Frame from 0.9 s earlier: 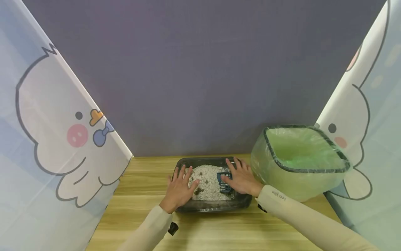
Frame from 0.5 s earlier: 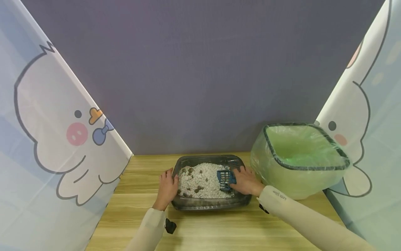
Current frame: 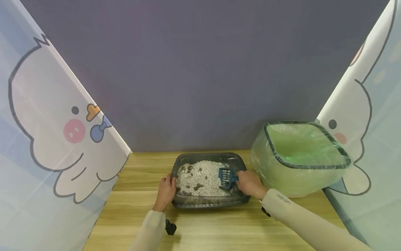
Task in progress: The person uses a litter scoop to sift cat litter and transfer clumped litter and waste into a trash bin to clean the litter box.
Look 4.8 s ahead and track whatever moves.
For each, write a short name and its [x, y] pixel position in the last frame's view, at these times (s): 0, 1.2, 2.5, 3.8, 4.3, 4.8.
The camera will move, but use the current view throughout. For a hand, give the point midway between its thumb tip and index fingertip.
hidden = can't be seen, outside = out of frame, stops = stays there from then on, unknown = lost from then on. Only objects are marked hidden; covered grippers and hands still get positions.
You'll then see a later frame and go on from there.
blue slotted litter scoop: [228, 178] [212, 186] [195, 183] [201, 170] [203, 170] [205, 168]
right hand: [237, 182] [222, 191] [202, 188] [215, 179] [219, 178] [222, 178]

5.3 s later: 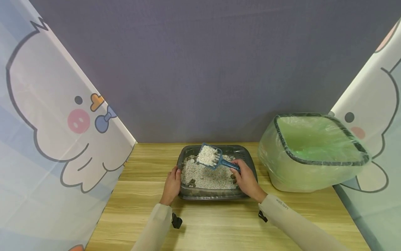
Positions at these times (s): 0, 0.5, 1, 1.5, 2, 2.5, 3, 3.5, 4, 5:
blue slotted litter scoop: [215, 158] [216, 160] [216, 161] [217, 159] [221, 154] [221, 155] [224, 153] [227, 151] [242, 133] [328, 130]
small scoopful of white litter clumps: [207, 156] [208, 158] [207, 161] [210, 159] [217, 155] [214, 158] [221, 153] [223, 154] [236, 136] [323, 136]
right hand: [231, 169] [232, 171] [234, 172] [234, 170] [239, 167] [239, 166] [242, 166] [247, 161] [269, 143] [367, 140]

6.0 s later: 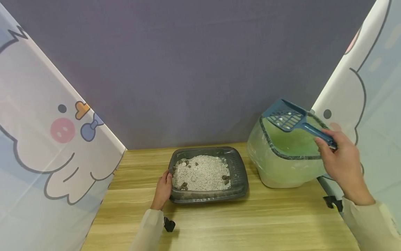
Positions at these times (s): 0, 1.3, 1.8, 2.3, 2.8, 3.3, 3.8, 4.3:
blue slotted litter scoop: [292, 119] [219, 172] [206, 180] [198, 182] [191, 183] [191, 178] [191, 179] [198, 168]
scoopful of white and brown clumps: hidden hidden hidden hidden hidden [181, 180] [182, 178] [187, 166]
right hand: [324, 137] [231, 173] [216, 182] [208, 183] [200, 186] [201, 182] [200, 185] [212, 177]

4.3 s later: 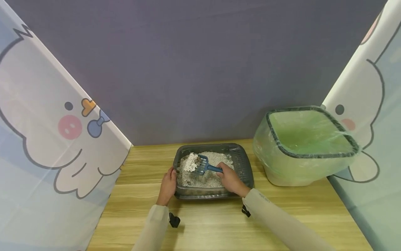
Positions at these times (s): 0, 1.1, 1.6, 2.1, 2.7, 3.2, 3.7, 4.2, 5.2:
blue slotted litter scoop: [202, 165] [208, 159] [211, 155] [210, 156] [211, 157] [208, 161] [209, 160] [214, 138] [311, 126]
scoopful of white and brown clumps: [191, 163] [199, 155] [204, 151] [207, 156] [208, 157] [203, 160] [204, 160] [208, 139] [304, 129]
right hand: [216, 175] [225, 171] [228, 170] [228, 170] [227, 168] [225, 170] [225, 169] [234, 147] [344, 124]

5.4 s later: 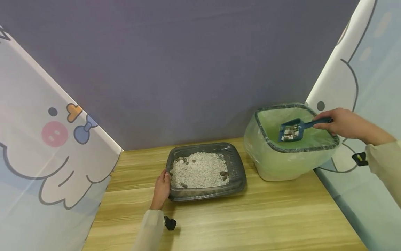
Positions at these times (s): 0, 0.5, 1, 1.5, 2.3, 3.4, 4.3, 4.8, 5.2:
blue slotted litter scoop: [297, 129] [294, 123] [294, 122] [282, 115] [224, 160] [216, 168] [204, 164] [198, 163] [193, 163]
right hand: [318, 123] [314, 120] [319, 122] [312, 113] [245, 160] [226, 169] [212, 162] [206, 161] [202, 163]

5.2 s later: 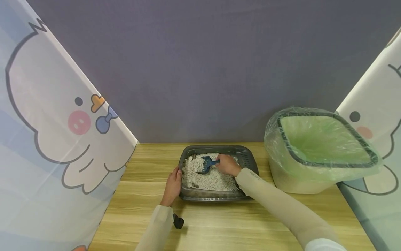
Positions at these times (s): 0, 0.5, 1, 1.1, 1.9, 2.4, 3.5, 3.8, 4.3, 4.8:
blue slotted litter scoop: [206, 164] [203, 162] [200, 164] [199, 166] [204, 166] [212, 160] [218, 158] [219, 156] [218, 158] [216, 161]
scoopful of white and brown clumps: [197, 164] [194, 162] [191, 164] [191, 166] [195, 167] [204, 158] [213, 156] [215, 155] [213, 157] [212, 160]
right hand: [215, 165] [211, 163] [209, 164] [210, 166] [221, 169] [230, 167] [237, 167] [239, 165] [237, 166] [236, 168]

